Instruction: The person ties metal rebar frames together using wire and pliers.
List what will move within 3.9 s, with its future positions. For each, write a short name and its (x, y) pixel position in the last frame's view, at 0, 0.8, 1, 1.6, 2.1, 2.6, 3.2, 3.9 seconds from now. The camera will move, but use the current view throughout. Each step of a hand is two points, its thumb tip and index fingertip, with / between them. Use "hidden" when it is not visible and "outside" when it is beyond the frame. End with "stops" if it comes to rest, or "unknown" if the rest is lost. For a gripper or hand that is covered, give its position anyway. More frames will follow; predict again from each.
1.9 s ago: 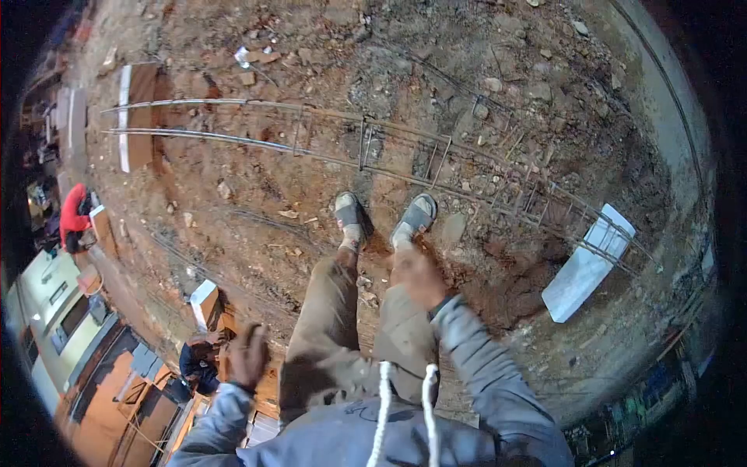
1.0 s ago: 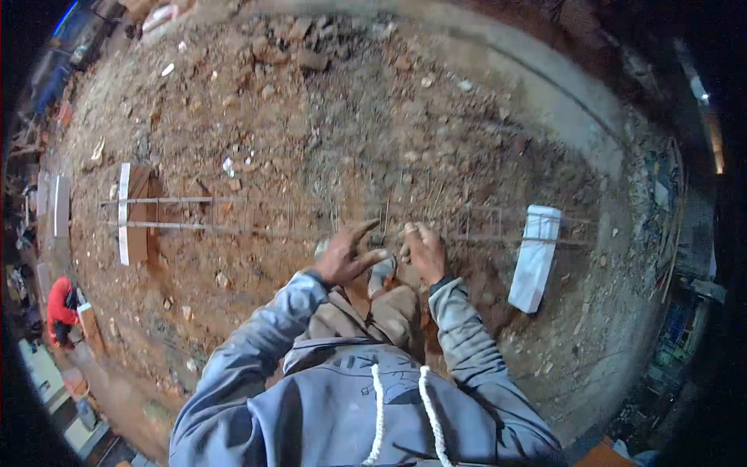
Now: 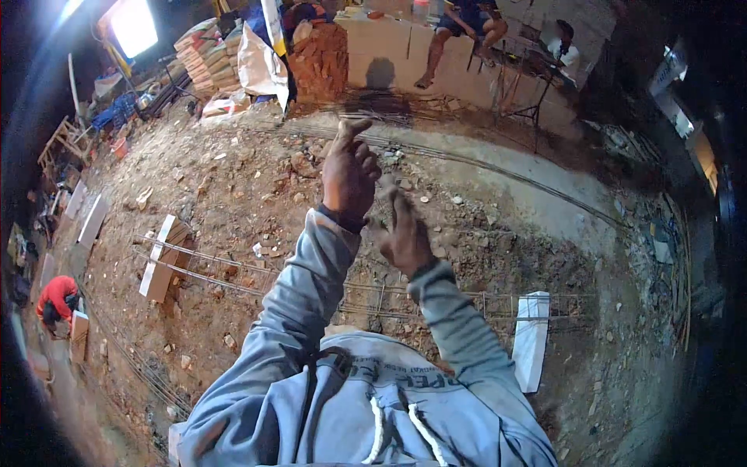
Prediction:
thin tie wire: (348, 126) (302, 145) (252, 138) (128, 220) (140, 244) (167, 228) (295, 216) (369, 234)
left hand: (340, 124)/(369, 122) (293, 150)/(314, 158) (258, 154)/(277, 165) (137, 239)/(151, 234) (135, 244)/(142, 237) (166, 229)/(174, 221) (286, 211)/(300, 210) (377, 247)/(371, 255)
right hand: (378, 213)/(390, 193) (486, 232)/(485, 230) (449, 347)/(433, 340) (399, 201)/(402, 207) (372, 275)/(355, 272) (387, 257)/(385, 258) (410, 246)/(405, 244) (416, 292)/(415, 289)

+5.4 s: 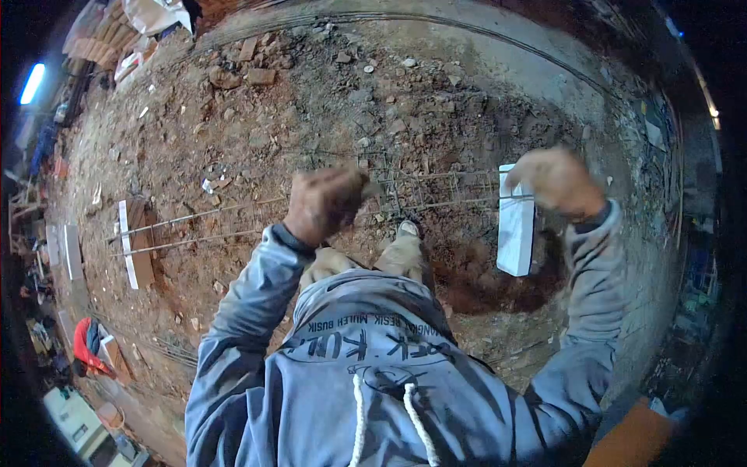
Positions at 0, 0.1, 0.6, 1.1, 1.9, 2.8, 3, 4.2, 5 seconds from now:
thin tie wire: (344, 166) (344, 139) (431, 104) (349, 252) (347, 217) (338, 218) stops
left hand: (353, 185)/(349, 186) (352, 141)/(357, 148) (507, 176)/(506, 171) (329, 249)/(329, 250) (346, 208)/(342, 209) (336, 214)/(336, 216) (333, 219)/(335, 222) (332, 217)/(336, 219) (335, 216)/(341, 223)
right hand: (535, 172)/(520, 178) (579, 126)/(553, 122) (472, 123)/(460, 105) (372, 246)/(369, 247) (348, 220)/(345, 223) (348, 222)/(343, 223) (340, 222)/(339, 223) (338, 219)/(340, 221) (339, 228)/(339, 231)

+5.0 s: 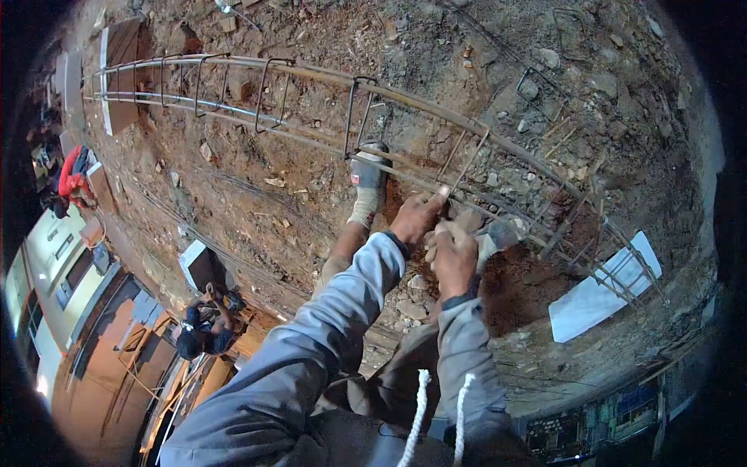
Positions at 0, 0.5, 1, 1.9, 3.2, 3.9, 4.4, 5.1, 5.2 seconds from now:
thin tie wire: (445, 204) (453, 189) (443, 218) hidden (451, 214) (460, 222) (449, 195) hidden hidden
metal pliers: hidden hidden hidden (582, 217) (457, 269) (471, 275) (503, 188) (510, 224) (519, 193)
left hand: (444, 190)/(446, 203) (444, 188)/(443, 205) (442, 199)/(450, 212) (444, 206)/(439, 204) (454, 215)/(436, 227) (476, 227)/(480, 247) (473, 231)/(482, 245) (500, 212)/(506, 200) (493, 204)/(499, 177)
right hand: (439, 230)/(434, 232) (466, 193)/(469, 190) (437, 244)/(436, 243) (557, 244)/(570, 232) (463, 275)/(443, 286) (471, 295)/(490, 291) (519, 196)/(542, 192) (533, 225)/(533, 207) (538, 185)/(537, 177)

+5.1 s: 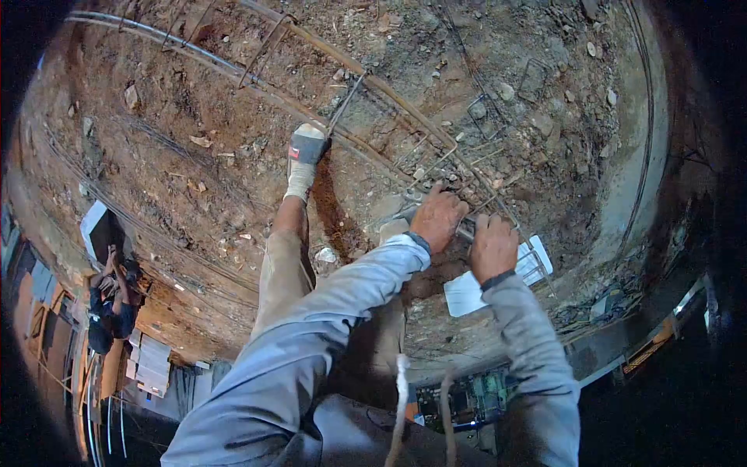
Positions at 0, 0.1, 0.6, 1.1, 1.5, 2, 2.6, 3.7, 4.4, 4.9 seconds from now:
metal pliers: (463, 226) (470, 204) (470, 246) (466, 233) (468, 232) (462, 235) (468, 245) (458, 250) (456, 247) (454, 259)
left hand: (456, 216)/(462, 208) (455, 210)/(464, 191) (453, 244)/(471, 217) (452, 228)/(460, 222) (455, 221)/(460, 212) (451, 225)/(454, 220) (445, 235)/(458, 222) (444, 229)/(449, 218) (445, 234)/(462, 219) (444, 237)/(446, 229)
right hand: (481, 230)/(484, 218) (487, 202)/(487, 195) (462, 261)/(474, 264) (471, 246)/(480, 238) (466, 249)/(483, 227) (474, 245)/(480, 235) (448, 259)/(464, 265) (439, 252)/(456, 260) (457, 252)/(466, 244) (440, 260)/(454, 269)

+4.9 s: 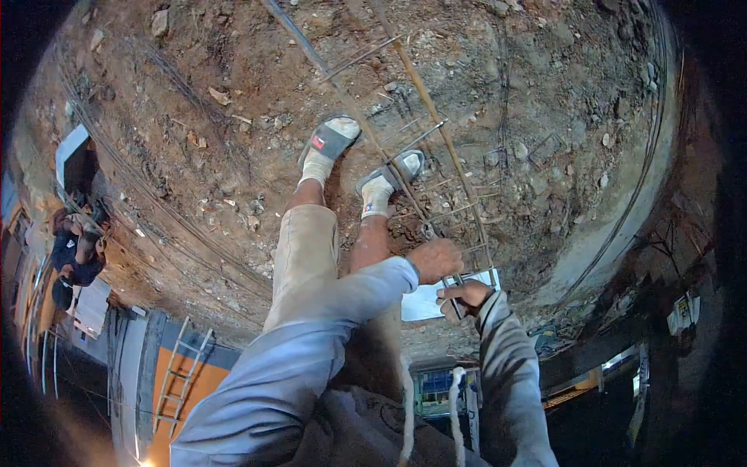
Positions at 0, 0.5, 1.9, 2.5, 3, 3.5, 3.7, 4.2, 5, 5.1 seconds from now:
thin tie wire: hidden hidden (419, 230) (431, 238) (431, 236) (428, 242) (435, 243) (420, 235) stops
metal pliers: (453, 292) (448, 285) (420, 259) (424, 258) (423, 264) (419, 262) (423, 264) (414, 263) (408, 260) (408, 260)
left hand: (448, 272)/(452, 266) (442, 267)/(441, 266) (418, 237)/(414, 236) (432, 246)/(420, 244) (430, 246)/(416, 245) (429, 247)/(417, 245) (439, 247)/(428, 247) (414, 242)/(401, 241) (412, 241)/(403, 239) (416, 244)/(408, 240)
right hand: (442, 291)/(449, 299) (444, 295)/(448, 294) (425, 277)/(427, 263) (423, 288)/(416, 262) (414, 290)/(411, 272) (417, 289)/(412, 268) (421, 293)/(414, 265) (405, 288)/(404, 269) (398, 276)/(391, 275) (397, 276)/(390, 280)

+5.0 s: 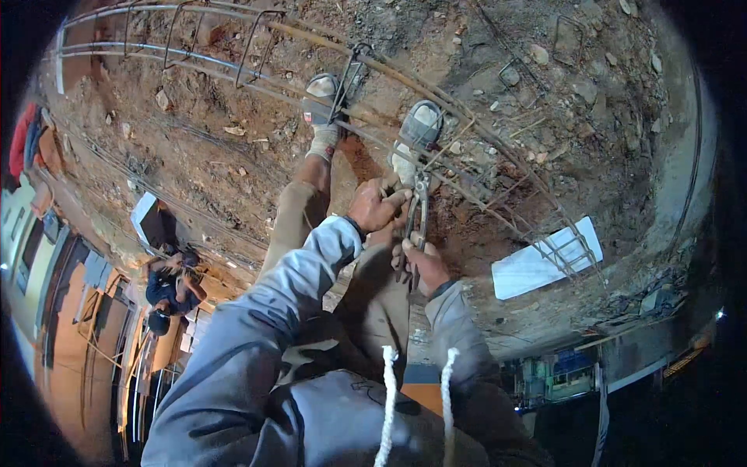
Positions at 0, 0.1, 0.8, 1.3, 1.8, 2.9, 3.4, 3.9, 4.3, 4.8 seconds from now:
metal pliers: (417, 218) (416, 217) (418, 218) (413, 188) (375, 193) (327, 154) (329, 149) (323, 146) (367, 184) (292, 1)
left hand: (408, 193)/(399, 194) (410, 194)/(404, 193) (423, 200)/(409, 202) (296, 153)/(293, 162) (351, 75)/(332, 74) (350, 80)/(340, 74) (352, 77)/(340, 73) (349, 77)/(343, 71) (339, 77)/(333, 71) (326, 94)/(339, 126)
right hand: (406, 240)/(402, 240) (405, 239)/(399, 246) (407, 245)/(400, 249) (388, 216)/(392, 213) (344, 203)/(359, 202) (313, 173)/(308, 183) (334, 165)/(318, 170) (299, 172)/(303, 171) (345, 217)/(357, 221) (331, 41)/(333, 14)

